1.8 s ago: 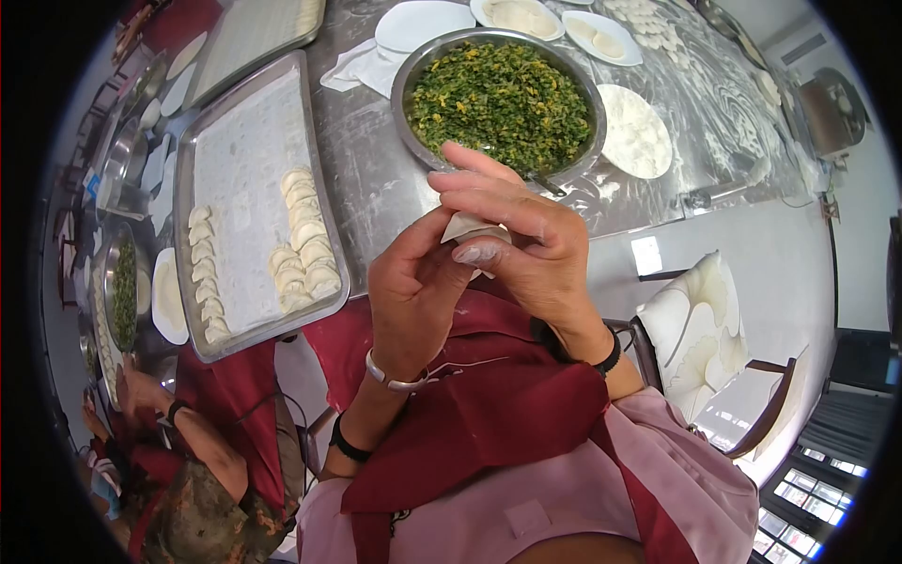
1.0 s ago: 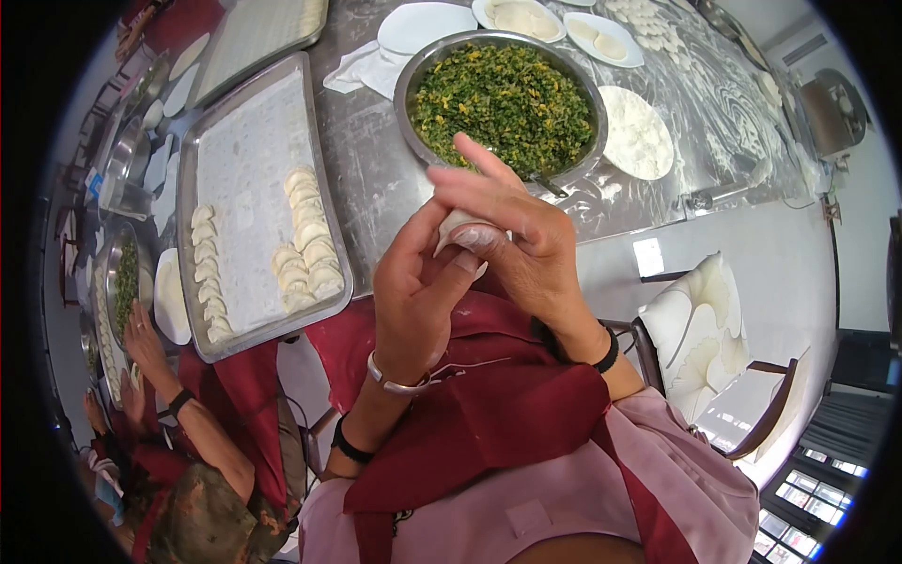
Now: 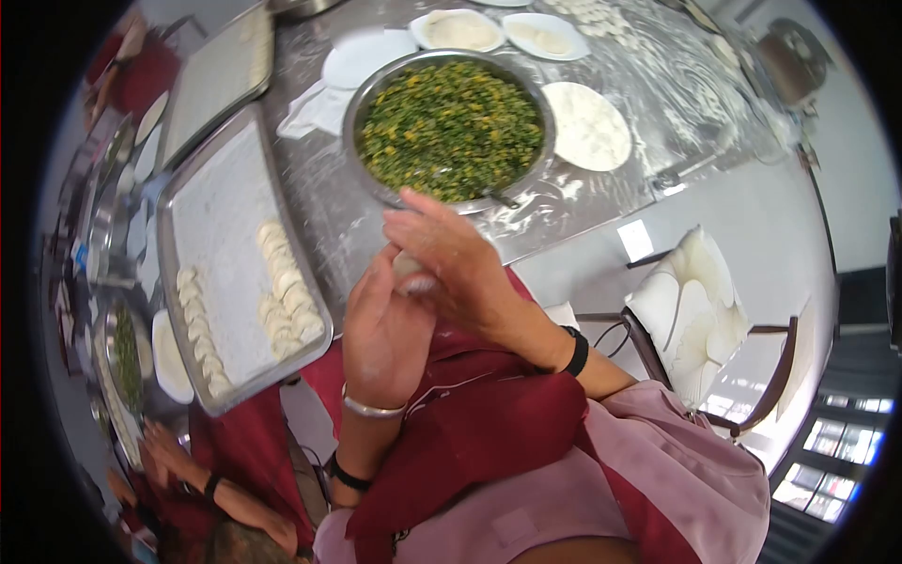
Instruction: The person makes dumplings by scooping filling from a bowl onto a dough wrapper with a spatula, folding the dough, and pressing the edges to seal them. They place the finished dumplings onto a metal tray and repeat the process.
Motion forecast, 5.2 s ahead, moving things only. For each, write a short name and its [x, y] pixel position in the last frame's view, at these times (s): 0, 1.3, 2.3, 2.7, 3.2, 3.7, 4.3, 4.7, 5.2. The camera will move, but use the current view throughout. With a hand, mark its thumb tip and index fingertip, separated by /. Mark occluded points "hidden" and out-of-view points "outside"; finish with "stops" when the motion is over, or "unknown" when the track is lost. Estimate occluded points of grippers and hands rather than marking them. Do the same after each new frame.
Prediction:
folded white dumpling: [410, 269] [433, 224] [369, 319] [359, 340] [372, 333] [377, 304] [419, 303] [466, 381] [503, 442]
left hand: [368, 260]/[414, 233] [402, 217]/[435, 205] [343, 322]/[373, 290] [340, 343]/[356, 316] [351, 330]/[371, 307] [366, 304]/[392, 281] [417, 313]/[433, 286] [456, 379]/[474, 359] [493, 448]/[500, 417]
right hand: [406, 279]/[392, 234] [547, 190]/[562, 152] [545, 201]/[549, 176] [544, 203]/[540, 173] [544, 199]/[544, 177] [542, 201]/[541, 179] [526, 203]/[536, 188] [538, 194]/[538, 178] [540, 197]/[544, 189]

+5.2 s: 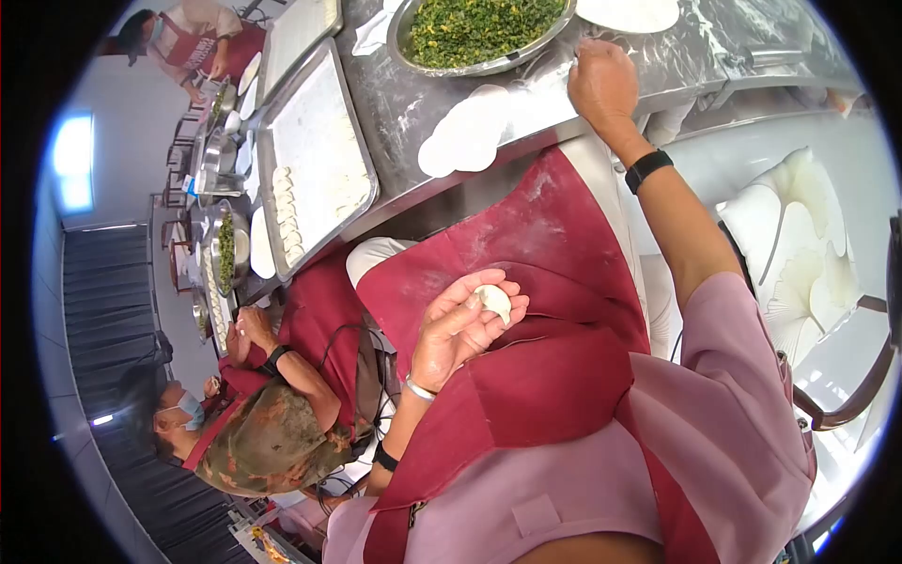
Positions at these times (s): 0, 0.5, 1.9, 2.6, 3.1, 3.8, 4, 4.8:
folded white dumpling: [493, 300] [496, 302] [474, 290] [399, 227] [399, 231] [404, 246] [408, 247] [413, 231]
left hand: [473, 297]/[500, 273] [466, 299]/[498, 272] [459, 288]/[485, 267] [353, 236]/[402, 194] [357, 238]/[398, 199] [367, 240]/[409, 208] [373, 239]/[412, 210] [409, 245]/[422, 210]
right hand: [578, 64]/[582, 56] [590, 65]/[589, 54] [577, 62]/[575, 49] [419, 241]/[402, 199] [411, 223]/[403, 208] [415, 240]/[401, 223] [423, 240]/[409, 230] [415, 225]/[405, 211]

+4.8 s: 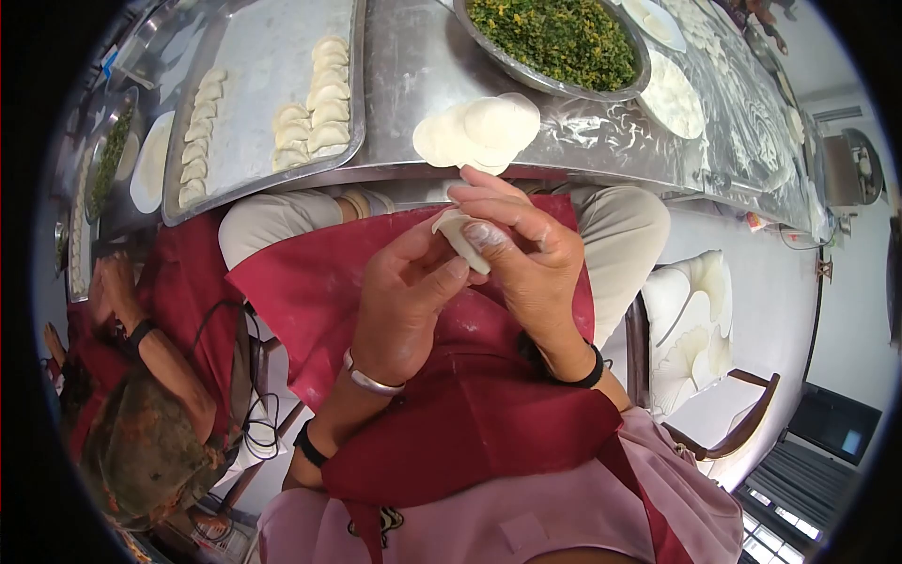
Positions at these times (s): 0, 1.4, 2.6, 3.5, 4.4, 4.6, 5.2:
folded white dumpling: [462, 238] [449, 256] [289, 184] [292, 77] [297, 85] [298, 88] hidden
left hand: [464, 258]/[468, 213] [463, 266]/[455, 213] [299, 192]/[300, 165] [292, 87]/[296, 68] [292, 95]/[300, 80] [289, 96]/[299, 83] [255, 205]/[287, 189]
right hand: [468, 233]/[464, 210] [442, 270]/[433, 220] [487, 241]/[476, 228] [566, 311]/[554, 313] [567, 306]/[555, 311] [567, 309]/[555, 312] [568, 397]/[564, 398]

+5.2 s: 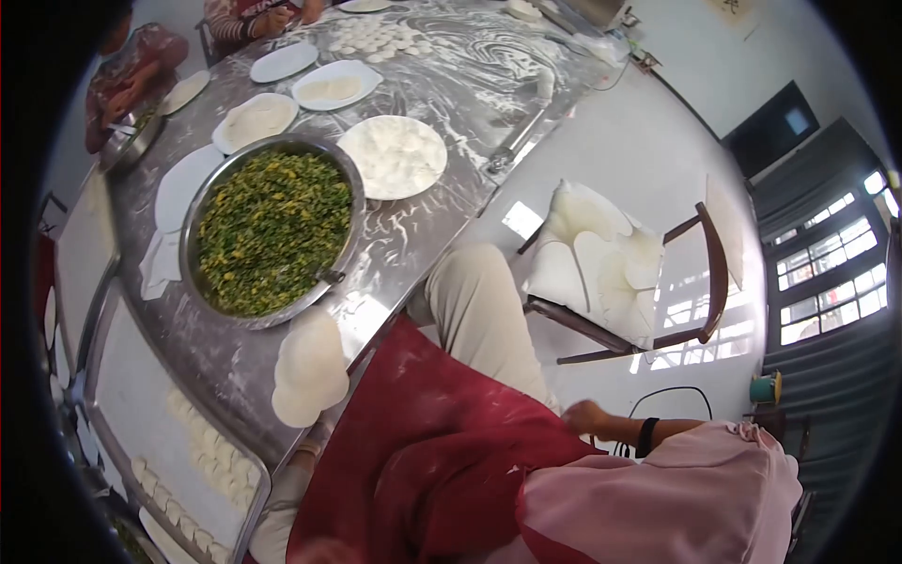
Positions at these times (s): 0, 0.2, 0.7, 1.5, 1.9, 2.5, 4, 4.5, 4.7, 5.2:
round dough wrapper: hidden hidden hidden hidden hidden hidden [301, 412] [315, 422] [298, 390] [287, 389]
round dough wrapper: hidden hidden hidden hidden hidden hidden [295, 425] [295, 437] [266, 419] [261, 408]
left hand: [267, 557]/[267, 529] [395, 540]/[410, 526] [358, 462]/[368, 461] [348, 455]/[354, 456] [390, 553]/[395, 551] [339, 475]/[332, 457] [326, 459]/[345, 422] [300, 441]/[299, 420] [286, 419]/[285, 405] [283, 416]/[257, 393]
right hand: [565, 415]/[564, 417] [568, 444]/[565, 444] [557, 426]/[555, 425] [551, 393]/[550, 393] [581, 427]/[577, 427] [382, 390]/[371, 389] [309, 407]/[294, 392] [318, 407]/[307, 399] [306, 371]/[298, 364] [286, 376]/[291, 364]

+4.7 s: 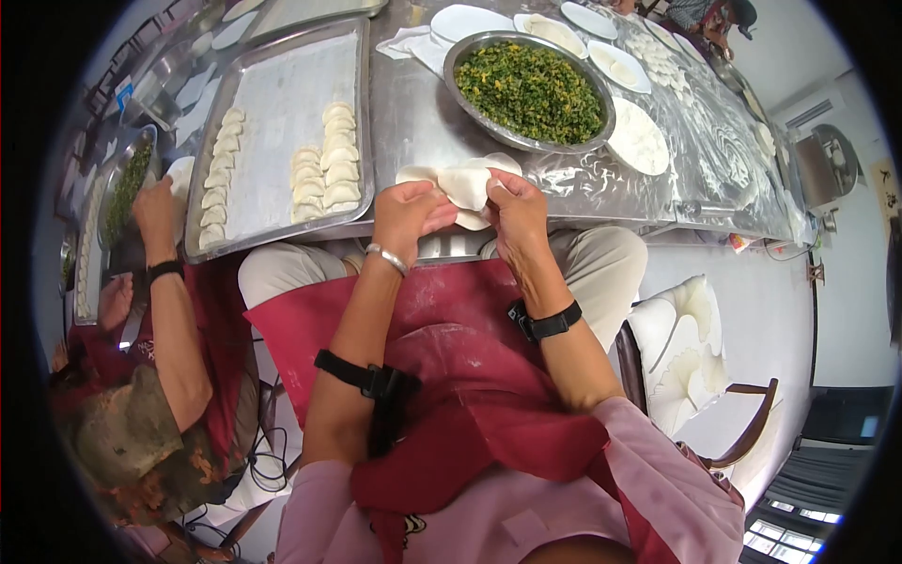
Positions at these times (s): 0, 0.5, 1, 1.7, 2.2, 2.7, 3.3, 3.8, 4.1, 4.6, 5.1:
round dough wrapper: [464, 186] [456, 179] [457, 184] [457, 199] [462, 238] [474, 256] [457, 218] [434, 130] [423, 118] [455, 88] [509, 91]
round dough wrapper: [416, 179] [419, 171] [419, 172] [437, 168] stops
metal filling spatula: hidden hidden hidden hidden [560, 145] [556, 127] [536, 111] [521, 98] [520, 93] [545, 79] [558, 89]
left hand: [434, 192]/[438, 187] [426, 193]/[430, 160] [429, 196]/[433, 160] [431, 178]/[469, 168] [483, 242]/[481, 223] [484, 251]/[490, 243] [457, 202]/[469, 198] [428, 113]/[443, 111] [412, 99]/[425, 98] [437, 63]/[458, 67] [488, 55]/[512, 62]
right hand: [490, 179]/[483, 173] [468, 170]/[477, 168] [473, 160]/[477, 154] [490, 212]/[488, 172] [569, 163]/[576, 136] [566, 118]/[565, 114] [553, 97]/[548, 104] [544, 94]/[538, 96] [549, 95]/[542, 95] [578, 90]/[566, 89] [573, 127]/[575, 107]

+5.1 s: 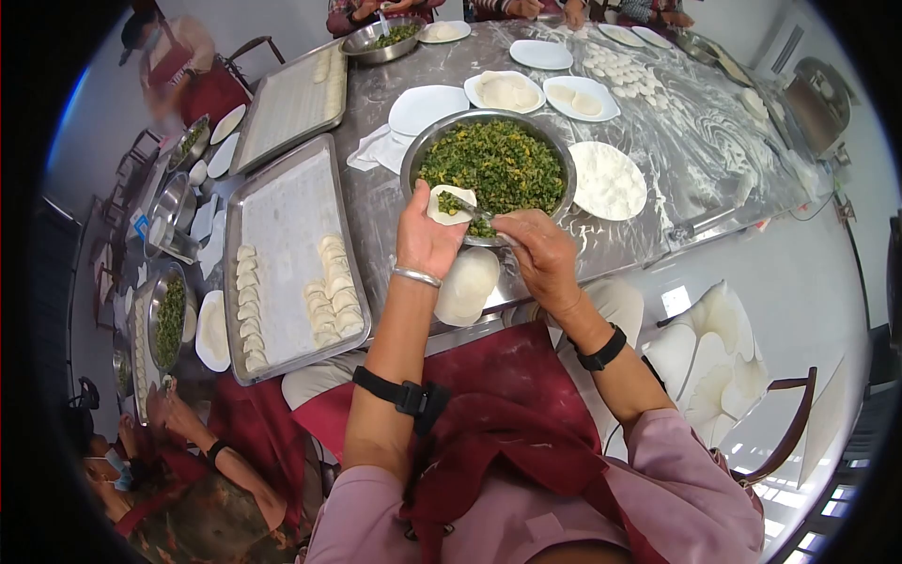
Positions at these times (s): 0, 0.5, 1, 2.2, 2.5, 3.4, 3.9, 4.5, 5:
round dough wrapper: [451, 204] [459, 218] [457, 231] [466, 268] [464, 275] [446, 266] [447, 268] [451, 274] [454, 282]
metal filling spatula: [476, 211] [511, 210] [505, 218] [559, 193] stops
left hand: [420, 179]/[448, 172] [426, 195]/[457, 187] [421, 211]/[454, 205] [430, 243]/[474, 238] [434, 256]/[470, 244] [440, 271]/[435, 244] [448, 276]/[441, 249] [447, 282]/[444, 253] [452, 287]/[450, 259]
right hand: [508, 233]/[501, 218] [550, 199]/[539, 195] [543, 205]/[534, 204] [504, 294]/[492, 270] [482, 295]/[480, 280] [469, 276]/[471, 254] [466, 275]/[465, 262] [463, 283]/[463, 258] [464, 287]/[464, 271]

